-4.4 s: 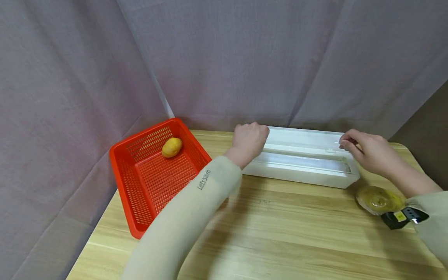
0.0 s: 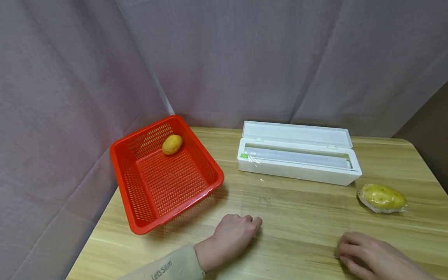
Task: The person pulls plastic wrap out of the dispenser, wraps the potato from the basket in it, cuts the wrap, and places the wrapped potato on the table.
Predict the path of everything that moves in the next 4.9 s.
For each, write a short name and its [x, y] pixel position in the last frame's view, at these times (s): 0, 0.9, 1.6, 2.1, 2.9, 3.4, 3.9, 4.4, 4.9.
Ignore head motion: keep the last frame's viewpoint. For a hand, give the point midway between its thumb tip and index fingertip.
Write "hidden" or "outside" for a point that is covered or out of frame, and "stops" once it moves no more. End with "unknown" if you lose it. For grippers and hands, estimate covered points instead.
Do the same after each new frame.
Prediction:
left hand: [257, 227] [257, 228] [257, 227] [259, 223] [262, 222] [260, 222] [260, 219] [260, 217] [259, 209]
right hand: [345, 259] [342, 255] [340, 250] [337, 244] [329, 231] stops

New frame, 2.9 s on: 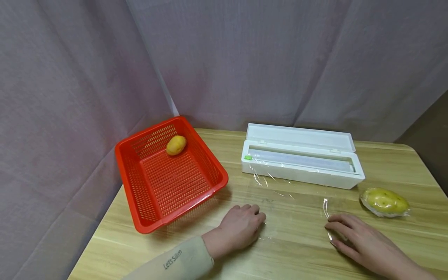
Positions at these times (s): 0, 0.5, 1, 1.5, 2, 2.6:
left hand: [266, 223] [264, 224] [264, 221] [263, 218] [263, 210] unknown

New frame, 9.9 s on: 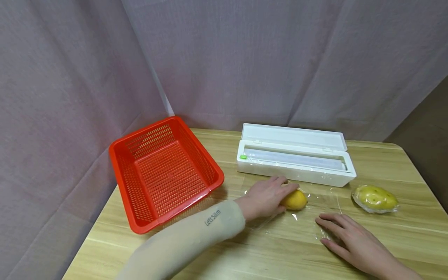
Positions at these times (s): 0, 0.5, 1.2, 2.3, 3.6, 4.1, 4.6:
clear plastic wrap sheet: [295, 211] [295, 211] [295, 211] [296, 208] [298, 194] [298, 191] [297, 188]
left hand: [298, 197] [276, 206] [255, 225] [255, 224] [260, 199] [260, 189] [259, 184]
right hand: [324, 229] [323, 229] [326, 226] [337, 243] [349, 215] [342, 197] [341, 193]

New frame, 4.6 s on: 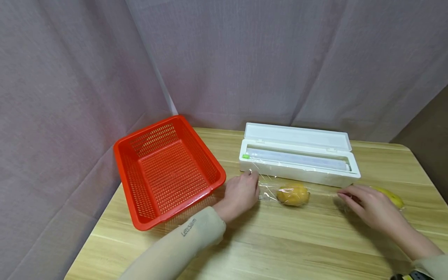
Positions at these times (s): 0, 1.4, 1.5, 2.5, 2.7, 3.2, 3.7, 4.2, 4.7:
yellow-orange potato: [293, 195] [297, 189] [297, 189] [297, 189] [296, 191] [298, 197] [299, 200] [303, 194] hidden
left hand: [261, 183] [299, 191] [299, 190] [300, 191] [301, 192] [301, 196] [303, 199] [306, 192] unknown
right hand: [344, 194] [340, 187] [340, 186] [313, 189] [310, 192] [307, 196] [309, 200] [311, 194] unknown

